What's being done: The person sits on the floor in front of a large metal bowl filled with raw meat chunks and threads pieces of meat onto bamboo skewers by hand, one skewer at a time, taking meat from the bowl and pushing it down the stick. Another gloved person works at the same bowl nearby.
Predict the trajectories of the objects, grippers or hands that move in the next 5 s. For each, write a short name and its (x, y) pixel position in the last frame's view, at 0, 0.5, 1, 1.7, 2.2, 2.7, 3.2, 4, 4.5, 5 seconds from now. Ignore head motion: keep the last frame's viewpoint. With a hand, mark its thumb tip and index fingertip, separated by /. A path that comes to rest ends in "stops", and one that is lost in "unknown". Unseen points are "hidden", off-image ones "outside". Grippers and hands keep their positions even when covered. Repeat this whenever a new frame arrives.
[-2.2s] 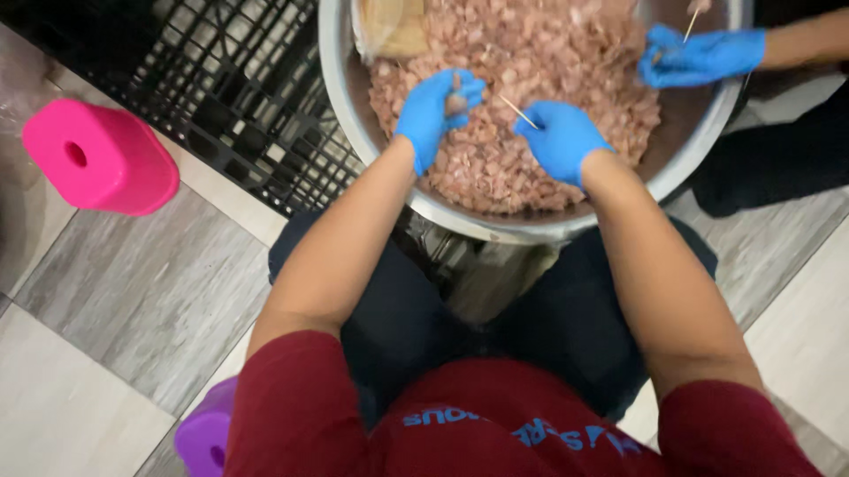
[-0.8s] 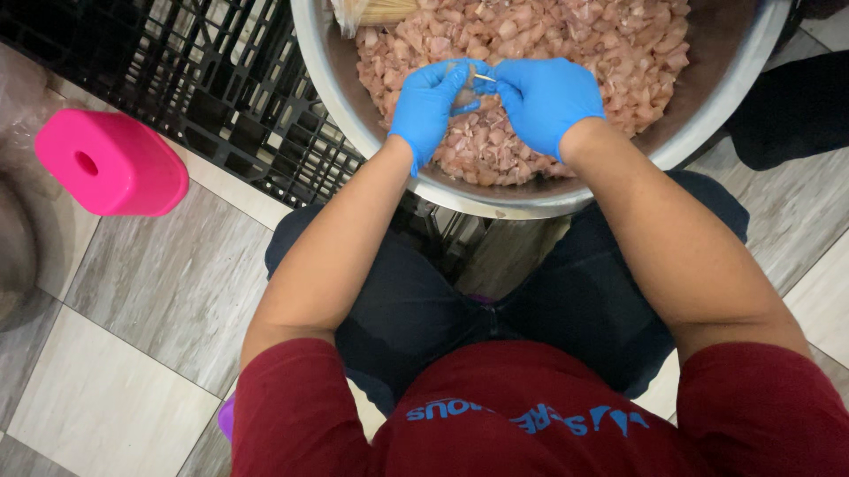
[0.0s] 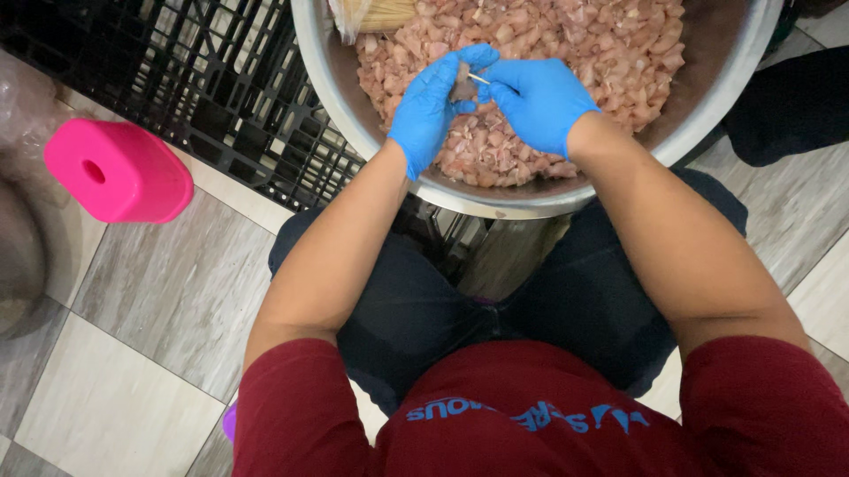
bamboo skewer: (475, 78) (471, 82) (461, 85) (479, 65) (493, 68) (491, 74) (448, 89) (430, 114) (451, 71) (483, 44)
raw meat chunk: (462, 83) (461, 85) (443, 75) (468, 62) (481, 65) (479, 74) (434, 81) (438, 69) (441, 61) hidden
raw meat chunk: hidden hidden hidden (427, 51) (443, 53) (451, 65) (425, 75) hidden hidden hidden
left hand: (452, 58)/(484, 53) (448, 58)/(479, 62) (428, 48)/(462, 52) (425, 54)/(433, 27) (436, 51)/(446, 28) (453, 63)/(462, 42) (407, 41)/(433, 43) (388, 46)/(407, 73) (396, 47)/(426, 52) (424, 130)/(435, 110)
right hand: (494, 90)/(482, 82) (482, 93)/(472, 95) (475, 109)/(469, 111) (509, 91)/(506, 100) (522, 81)/(521, 88) (522, 87)/(518, 95) (467, 108)/(463, 125) (437, 129)/(434, 132) (463, 92)/(458, 105) (516, 51)/(508, 57)

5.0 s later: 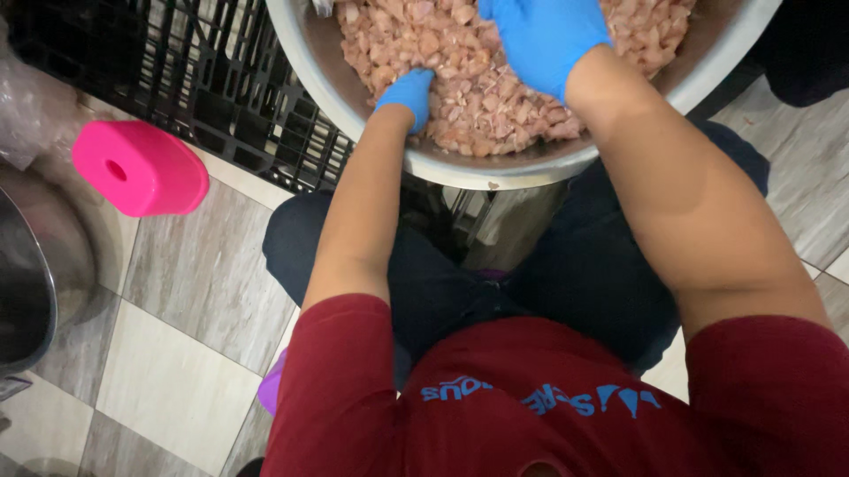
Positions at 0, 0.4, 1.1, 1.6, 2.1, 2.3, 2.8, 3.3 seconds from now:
bamboo skewer: outside outside outside (480, 6) outside outside outside outside
raw meat chunk: hidden hidden outside (470, 4) outside outside outside outside
left hand: (423, 97)/(434, 74) (443, 95)/(432, 80) outside outside outside outside outside outside
right hand: outside/(493, 6) outside (506, 9)/(509, 19) (499, 21)/(508, 24) (490, 15)/(495, 21) (481, 15)/(487, 17) (469, 11)/(473, 19) (475, 16)/(483, 22)

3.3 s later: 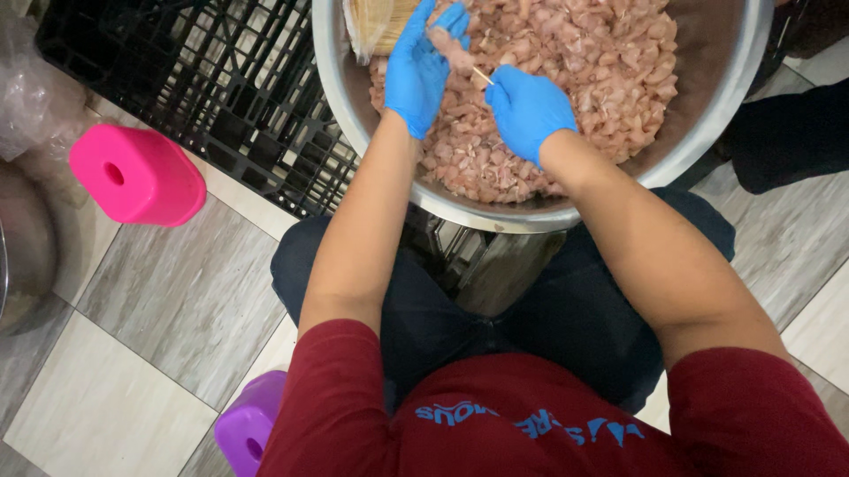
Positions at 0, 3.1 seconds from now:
left hand: (423, 20)/outside (437, 46)/(373, 7)

